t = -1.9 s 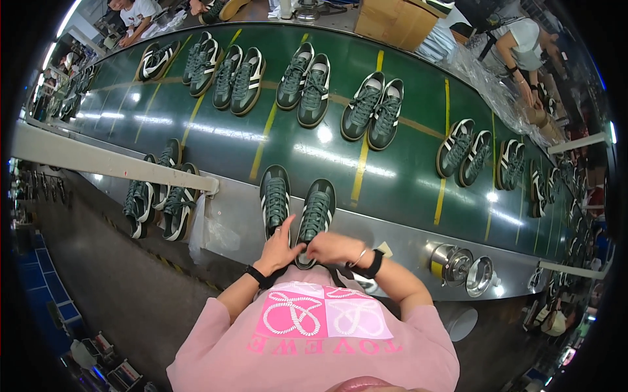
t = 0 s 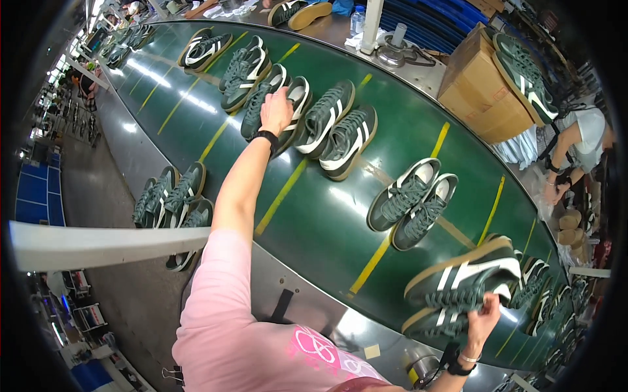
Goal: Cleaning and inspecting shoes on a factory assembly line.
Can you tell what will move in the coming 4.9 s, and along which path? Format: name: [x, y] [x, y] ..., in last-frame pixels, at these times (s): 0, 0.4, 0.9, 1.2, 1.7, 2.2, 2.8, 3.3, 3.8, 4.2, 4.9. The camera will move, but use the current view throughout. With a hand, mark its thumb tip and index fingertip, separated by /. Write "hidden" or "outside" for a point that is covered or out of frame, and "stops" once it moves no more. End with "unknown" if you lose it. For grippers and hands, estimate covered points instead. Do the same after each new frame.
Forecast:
green sneaker with white stripes: [463, 277] [424, 278] [413, 304] [407, 323] [375, 323] [359, 325] [352, 325] [380, 370] [432, 384] [433, 379] outside
green sneaker with white stripes: [444, 321] [410, 323] [405, 345] [405, 352] [340, 323] [324, 313] [329, 330] stops
green sneaker with white stripes: [262, 102] [260, 106] [274, 89] [322, 201] [268, 289] stops
green sneaker with white stripes: [292, 113] [292, 111] [309, 117] [312, 257] [240, 270] [244, 275] stops
small white cloth: [437, 391] [437, 391] [437, 391] [437, 391] [437, 391] [437, 391] outside [455, 386] [460, 383] [444, 380] hidden
left hand: [289, 104]/[285, 90] [280, 95]/[279, 92] [279, 117]/[279, 102] [300, 255]/[310, 253] [238, 323]/[243, 323] [310, 308]/[315, 304] [374, 285]/[364, 263] [393, 324]/[394, 308] [429, 325]/[434, 312] [433, 313]/[434, 297] [441, 332]/[450, 323]
right hand: [469, 300]/[480, 299] [435, 308]/[445, 305] [430, 330]/[436, 323] [427, 341]/[433, 333] [372, 337]/[368, 336] [325, 359]/[323, 357] outside [453, 391]/[459, 388] [456, 391]/[462, 387] [439, 390]/[445, 387] [371, 329]/[373, 326]

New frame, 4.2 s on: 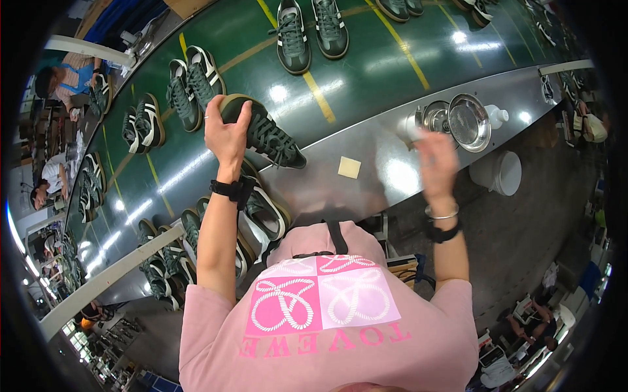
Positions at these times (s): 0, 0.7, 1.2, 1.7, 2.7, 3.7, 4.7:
green sneaker with white stripes: [265, 133] [301, 125] [321, 132] [303, 137] [347, 173] stops
green sneaker with white stripes: [263, 207] [263, 207] [263, 207] [263, 207] [274, 188] [333, 92] [335, 96]
small white cloth: [412, 128] hidden hidden hidden [473, 110] hidden hidden
left hand: [247, 103]/[225, 98] [279, 100]/[261, 88] [296, 101]/[278, 85] [254, 84]/[246, 79] [249, 146]/[242, 147] [330, 54]/[296, 40] [333, 60]/[299, 46]
right hand: [421, 142]/[420, 132] [301, 170]/[302, 166] [297, 159]/[296, 155] [384, 151]/[378, 137] [472, 119]/[471, 111] [340, 156]/[337, 149] [351, 162]/[345, 155]

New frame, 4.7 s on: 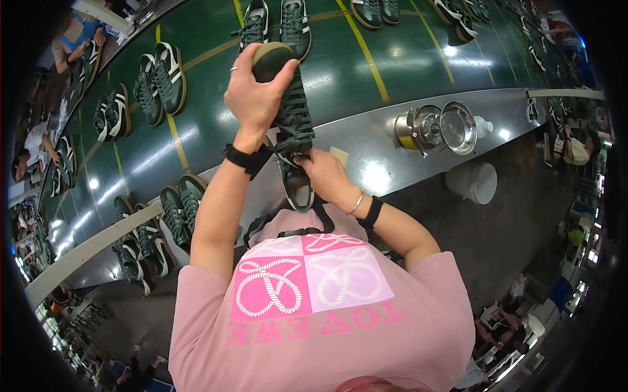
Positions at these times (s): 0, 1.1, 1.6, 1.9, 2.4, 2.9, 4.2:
green sneaker with white stripes: [296, 181] [296, 181] [296, 181] [299, 154] [305, 145] [300, 144] [300, 161]
green sneaker with white stripes: [286, 103] [272, 164] [271, 162] [270, 161] [268, 157] [267, 157] [274, 163]
small white cloth: hidden [470, 115] [464, 126] stops
left hand: [294, 63]/[262, 47] [267, 118]/[259, 116] [273, 187]/[253, 160] [268, 189]/[257, 169] [273, 184]/[267, 165] [274, 183]/[269, 163] [261, 152]/[255, 145]
right hand: [307, 168]/[302, 160] [473, 127]/[475, 117] [342, 168]/[345, 140] [324, 177]/[324, 148] [322, 165]/[313, 160] [324, 155]/[308, 157] [319, 137]/[318, 136]

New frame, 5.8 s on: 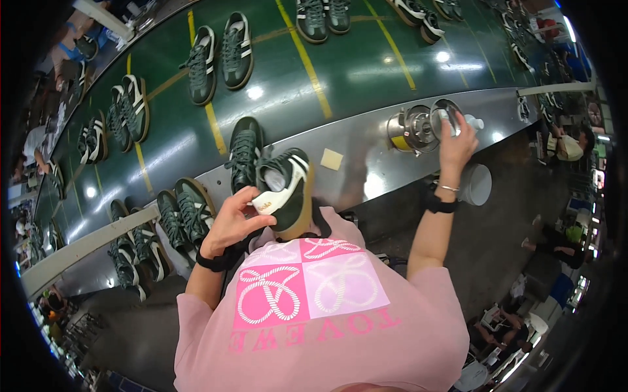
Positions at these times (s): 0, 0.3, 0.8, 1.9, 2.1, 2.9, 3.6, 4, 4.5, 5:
green sneaker with white stripes: [286, 191] [296, 202] [294, 199] [294, 198] [297, 197] [280, 158] [226, 120] [141, 75] [148, 76] [148, 76]
green sneaker with white stripes: [245, 153] [245, 153] [245, 153] [245, 153] [245, 153] [240, 160] [189, 123] [117, 86] [128, 91] [128, 91]
green sneaker with white stripes: [202, 66] [202, 66] [202, 66] [202, 66] [202, 66] [202, 66] [202, 66] [202, 66] [143, 60] [169, 53]
green sneaker with white stripes: [237, 50] [237, 50] [237, 50] [237, 50] [237, 50] [237, 50] [237, 50] [237, 50] [173, 44] [202, 57]
small white cloth: [446, 118] [440, 112] [275, 205] [303, 182] [289, 196] [324, 166] [306, 151] [298, 135] [296, 136] [326, 131]
left hand: [275, 221]/[268, 206] [284, 229]/[281, 209] [283, 233]/[286, 206] [289, 233]/[295, 197] [294, 232]/[300, 197] [282, 201]/[272, 189] [212, 153]/[199, 132] [126, 92]/[113, 93] [221, 61]/[202, 47] [224, 97]/[225, 80]
right hand: [441, 121]/[452, 114] [440, 116]/[445, 109] [294, 207]/[276, 200] [323, 189]/[304, 182] [313, 199]/[288, 194] [335, 171]/[328, 163] [316, 156]/[310, 147] [305, 141]/[301, 133] [300, 139]/[298, 132] [332, 136]/[328, 128]

